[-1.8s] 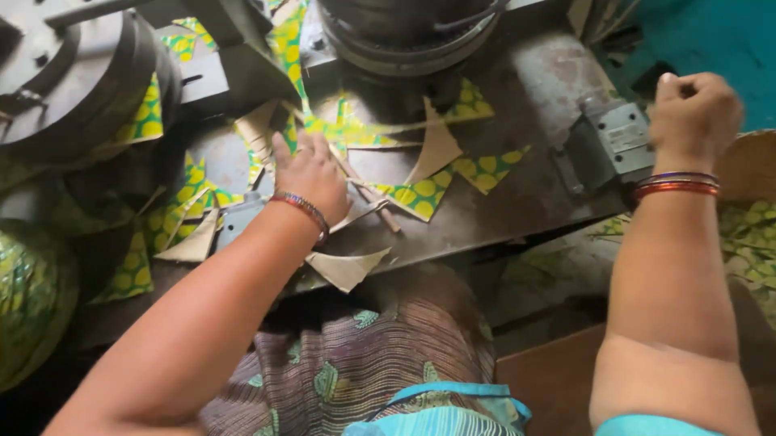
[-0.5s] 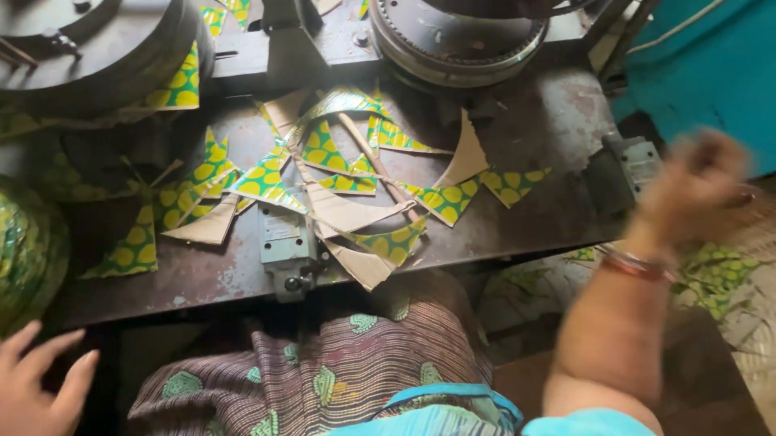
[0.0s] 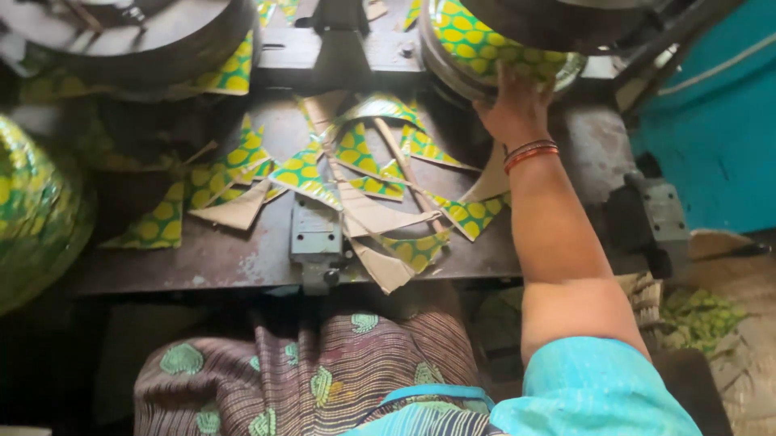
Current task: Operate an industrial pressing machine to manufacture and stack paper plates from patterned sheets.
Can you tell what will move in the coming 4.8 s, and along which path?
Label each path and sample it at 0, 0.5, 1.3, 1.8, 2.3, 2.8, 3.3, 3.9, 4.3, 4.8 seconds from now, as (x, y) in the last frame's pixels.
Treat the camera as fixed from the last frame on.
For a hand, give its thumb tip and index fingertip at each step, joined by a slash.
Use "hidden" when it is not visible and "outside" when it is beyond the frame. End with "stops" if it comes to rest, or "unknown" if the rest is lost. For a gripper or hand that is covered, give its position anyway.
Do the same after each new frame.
black-handled press lever: (735, 252) (735, 252) (735, 252) (735, 252) (735, 252) (735, 252) (735, 252) (742, 271) (708, 299) (718, 305)
green and yellow paper plate: (495, 39) (227, 184) outside stops
leaf-patterned paper plate blank: hidden outside outside (145, 347) (431, 151) (503, 75) (497, 74) (479, 62) stops
right hand: (475, 101)/(501, 57) (314, 239)/(306, 220) (52, 375)/outside outside (533, 247)/(519, 244) (563, 137)/(549, 114) (567, 121)/(551, 97) (746, 243)/(747, 243) (736, 295)/(710, 296) (742, 297)/(721, 294)

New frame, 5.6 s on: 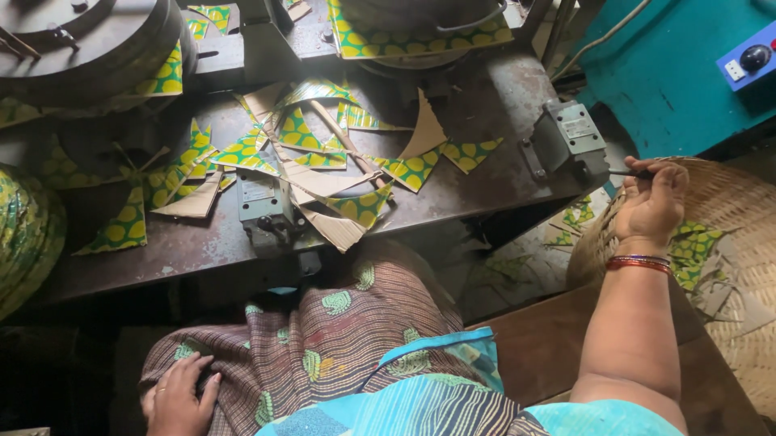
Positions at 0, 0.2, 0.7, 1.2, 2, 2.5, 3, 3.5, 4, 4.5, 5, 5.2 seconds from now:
black-knobbed press lever: (267, 224) (267, 224) (267, 224) (267, 224) (218, 242) (233, 184) (252, 187) (244, 187) (242, 186) hidden hidden hidden
green and yellow paper plate: (166, 75) (166, 75) (166, 75) (166, 75) (166, 75) (166, 75) hidden hidden hidden (103, 65) (86, 98) outside
paper trim scrap: hidden hidden hidden hidden hidden hidden (308, 115) (292, 132) stops
left hand: (215, 380)/(204, 360) (215, 379)/(203, 361) (214, 379)/(202, 360) (213, 380)/(201, 360) (181, 217)/(176, 206) (175, 104)/(178, 95) (375, 125)/(377, 98) (194, 119)/(188, 104) (133, 116)/(97, 88) (150, 99)/(116, 77) (147, 148)/(144, 141) (77, 248)/(75, 221)
right hand: (674, 166)/(659, 170) (675, 165)/(660, 169) (677, 165)/(662, 169) (672, 165)/(659, 168) (220, 239)/(213, 201) (224, 184)/(232, 175) (241, 187)/(248, 184) (228, 188)/(236, 181) (226, 186)/(232, 180) (225, 215)/(218, 201) (244, 235)/(218, 217) (249, 233)/(225, 219)

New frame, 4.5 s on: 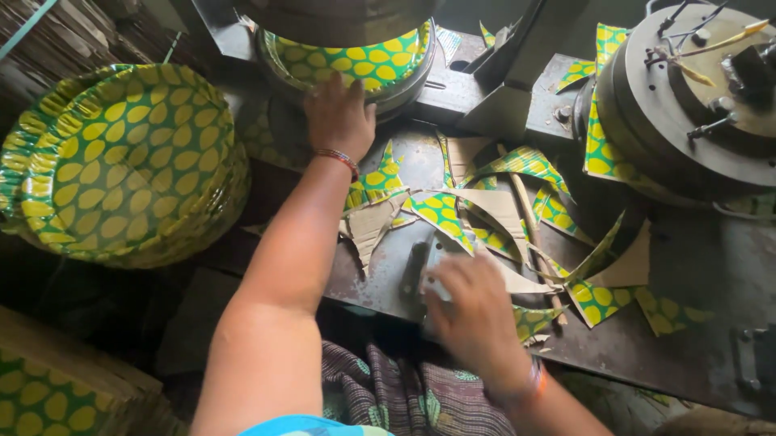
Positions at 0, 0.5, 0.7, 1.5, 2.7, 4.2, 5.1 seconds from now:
black-knobbed press lever: hidden hidden hidden hidden hidden (481, 312) (451, 327)
green and yellow paper plate: (349, 58) (357, 107) (277, 171) (65, 192) stops
leaf-patterned paper sheet: (42, 397) (42, 397) (42, 397) (42, 397) outside (314, 64) (329, 49)
left hand: (373, 109)/(359, 78) (371, 177)/(371, 168) (290, 278)/(305, 253) (172, 311)/(95, 283) outside (307, 372)/(310, 356) (306, 374)/(307, 365)
right hand: (424, 297)/(426, 280) (438, 334)/(429, 308) (442, 332)/(431, 310) (465, 299)/(461, 287) (397, 371)/(374, 355) (369, 107)/(353, 81) (445, 354)/(420, 343)

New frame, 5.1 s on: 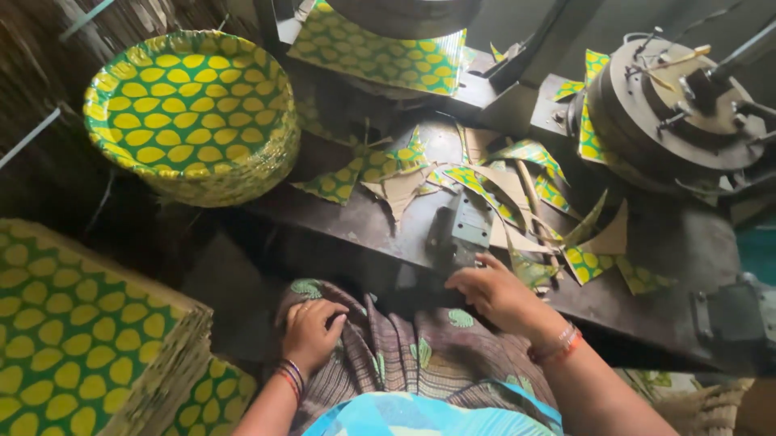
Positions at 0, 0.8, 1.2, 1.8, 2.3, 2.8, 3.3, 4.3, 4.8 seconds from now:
black-knobbed press lever: (475, 281) (475, 273) (473, 270) (471, 261) (468, 260) (473, 262) (494, 231) (471, 250) (427, 260)
left hand: (344, 320)/(344, 313) (342, 328)/(343, 324) (339, 329)/(341, 325) (338, 323)/(340, 319) (337, 323)/(339, 319) (335, 321)/(338, 317) (330, 317)/(332, 313) (329, 313)/(332, 309) (318, 315)/(320, 309)
right hand: (473, 297)/(452, 288) (470, 282)/(458, 280) (469, 282)/(456, 278) (470, 273)/(456, 269) (467, 273)/(454, 269) (470, 275)/(457, 270) (489, 208)/(485, 211) (467, 253)/(458, 245) (457, 270)/(460, 259)

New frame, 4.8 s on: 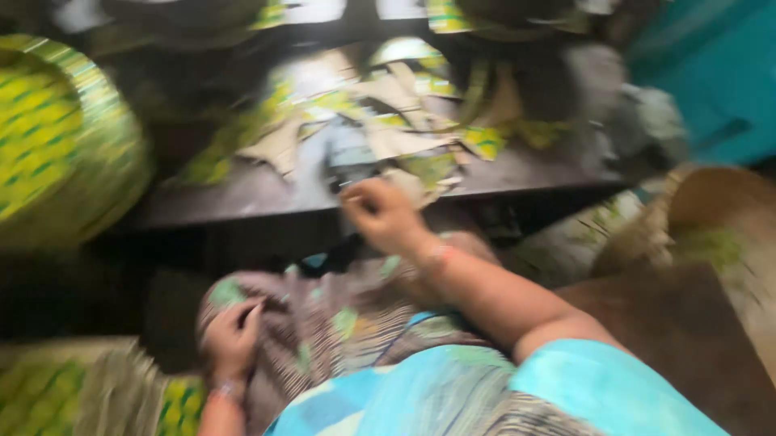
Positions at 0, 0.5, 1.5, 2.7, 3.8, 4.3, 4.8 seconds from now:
black-handled press lever: (725, 133) (725, 133) (726, 96) hidden hidden hidden hidden
black-knobbed press lever: (361, 200) (299, 192) hidden hidden hidden hidden hidden
leaf-patterned paper plate blank: (449, 17) (449, 17) (449, 17) hidden hidden outside (479, 9)
leaf-patterned paper sheet: (42, 394) hidden hidden hidden outside outside outside
long patterned paper offcut: hidden hidden (433, 28) (405, 80) stops
left hand: (255, 307)/(257, 300) (210, 304)/(210, 299) (451, 82)/(451, 62) (136, 232)/(76, 209) outside unknown
right hand: (346, 204)/(346, 192) (664, 96)/(690, 74) (711, 103)/(715, 117) unknown

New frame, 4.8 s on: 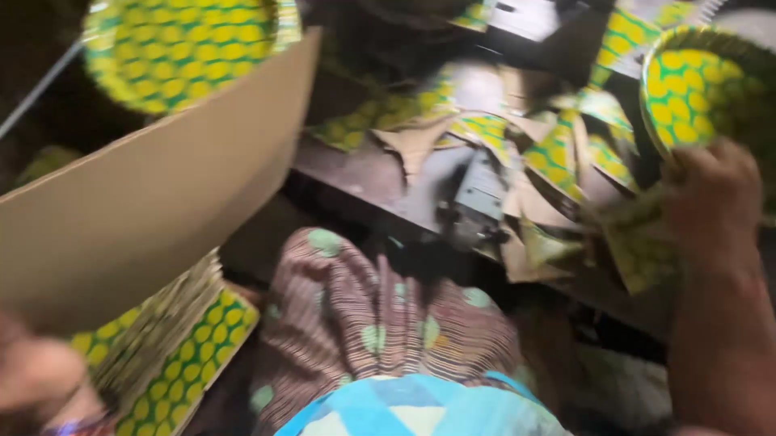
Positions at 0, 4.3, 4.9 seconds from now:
leaf-patterned paper sheet: (152, 212) (763, 135) (763, 135)
right hand: (668, 170)/(675, 160) outside outside

